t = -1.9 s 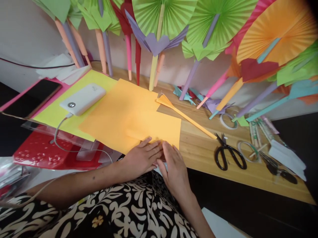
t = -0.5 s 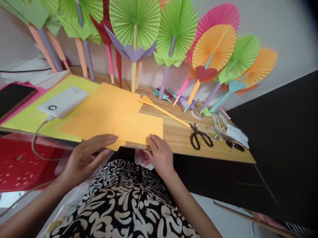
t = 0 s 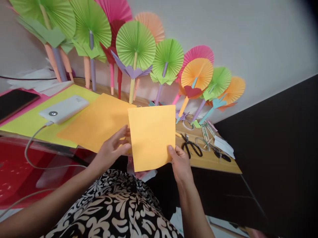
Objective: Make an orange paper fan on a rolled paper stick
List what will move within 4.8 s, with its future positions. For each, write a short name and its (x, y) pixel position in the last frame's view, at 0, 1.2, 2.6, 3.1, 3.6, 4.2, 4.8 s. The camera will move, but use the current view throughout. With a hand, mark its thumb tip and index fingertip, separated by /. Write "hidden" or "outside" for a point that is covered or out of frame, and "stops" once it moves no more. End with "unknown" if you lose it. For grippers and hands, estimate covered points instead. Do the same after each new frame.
small orange paper sheet: (152, 137) (148, 144) hidden hidden (125, 128) stops
black-handled scissors: (189, 145) (189, 145) (189, 145) (187, 145) (183, 149) (165, 153) (190, 161)
small white piece of tape: (186, 135) (186, 135) (186, 135) (186, 135) (178, 135) (156, 140) (150, 134)
left hand: (128, 142)/(129, 126) (135, 138)/(134, 142) unknown
right hand: (169, 144)/(164, 143) (166, 127)/(164, 131) (192, 147)/(194, 140) (186, 149)/(190, 142) (194, 152)/(180, 145) (174, 154)/(158, 151) (187, 160)/(183, 150)

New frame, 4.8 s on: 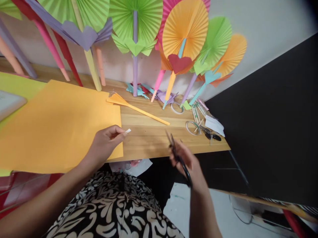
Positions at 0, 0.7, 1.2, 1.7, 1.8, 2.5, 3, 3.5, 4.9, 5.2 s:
small orange paper sheet: (93, 129) (93, 129) (93, 129) (93, 129) (93, 129) (93, 129) (93, 129) (97, 133) (121, 144) (119, 137)
black-handled scissors: (179, 159) (186, 136) stops
small white piece of tape: (128, 131) (143, 140) (165, 137) (184, 115) (182, 113) hidden hidden hidden hidden hidden
left hand: (128, 132)/(123, 137) (142, 141)/(139, 145) (144, 145)/(144, 142) (142, 148)/(143, 149) (142, 148)/(143, 150) (141, 149)/(143, 151) (143, 150)/(146, 152) (112, 200)/(122, 206) (112, 127)/(121, 119) (120, 110)/(118, 114)
right hand: (175, 159)/(171, 144) (146, 141)/(144, 139) (168, 140)/(167, 141) (186, 116)/(184, 116) (185, 114)/(182, 113) (181, 114)/(179, 115) (189, 110)/(186, 111) (110, 169)/(103, 154) (139, 116)/(142, 122) (131, 108)/(136, 112)

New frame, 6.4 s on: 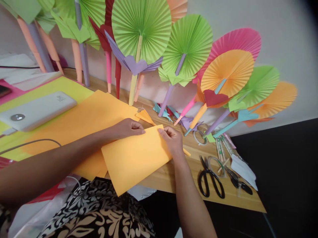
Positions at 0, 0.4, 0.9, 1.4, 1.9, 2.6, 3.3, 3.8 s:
small orange paper sheet: (137, 156) (150, 125) (152, 121) (153, 121) (151, 123) (150, 119) (143, 112) (144, 122)
left hand: (145, 133)/(141, 137) (140, 112)/(136, 117) (139, 110)/(136, 116) unknown
right hand: (159, 129)/(161, 136) (192, 122)/(182, 114) (158, 129)/(154, 128) (158, 129)/(156, 129) (158, 128)/(157, 128) (154, 131)/(154, 129) (167, 124)/(160, 124) (164, 126)/(160, 134)

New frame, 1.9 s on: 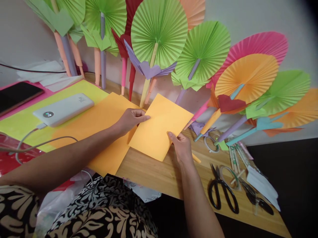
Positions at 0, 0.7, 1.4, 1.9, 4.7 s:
small orange paper sheet: (160, 126) (160, 122) (155, 115) (156, 125) (157, 109)
left hand: (152, 118)/(144, 122) (150, 114)/(143, 119) (143, 106)/(139, 109) (150, 114)/(145, 117) (152, 108)/(150, 113)
right hand: (168, 132)/(167, 132) (165, 134)/(164, 132) (178, 128)/(170, 127) (175, 130)/(169, 138) (219, 193)/(219, 184)

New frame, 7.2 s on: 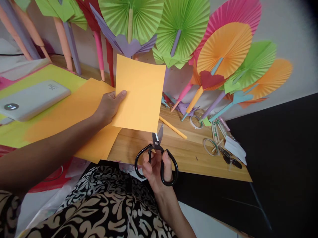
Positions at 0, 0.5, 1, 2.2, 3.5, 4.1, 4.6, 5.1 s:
small orange paper sheet: (139, 95) (138, 95) (137, 95) (141, 98) (139, 97) (139, 97) (135, 91) (135, 89)
black-handled scissors: (157, 154) (156, 153) (157, 153) (158, 149) (159, 147) (163, 141) (163, 125) (165, 120)
right hand: (164, 149)/(150, 140) (163, 148)/(148, 140) (161, 149)/(150, 142) (166, 143)/(154, 145) (168, 146)/(151, 148) (169, 136)/(156, 124) (169, 119)/(154, 110) (172, 115)/(155, 110)

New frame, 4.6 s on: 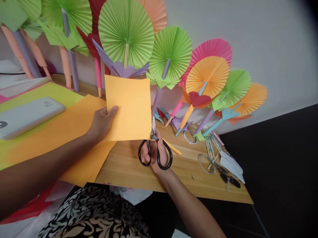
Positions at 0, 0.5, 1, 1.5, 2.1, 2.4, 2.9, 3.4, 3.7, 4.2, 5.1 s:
black-handled scissors: (155, 143) (156, 137) (155, 137) (154, 135) (156, 136) (156, 136) (155, 131) stops
right hand: (160, 137)/(146, 127) (163, 133)/(147, 127) (161, 132)/(151, 121) (158, 130)/(147, 122) (164, 131)/(146, 130) (165, 131)/(147, 136) (157, 124)/(147, 116) (158, 125)/(148, 117) (156, 125)/(146, 118) (157, 124)/(146, 116) (159, 124)/(146, 118)

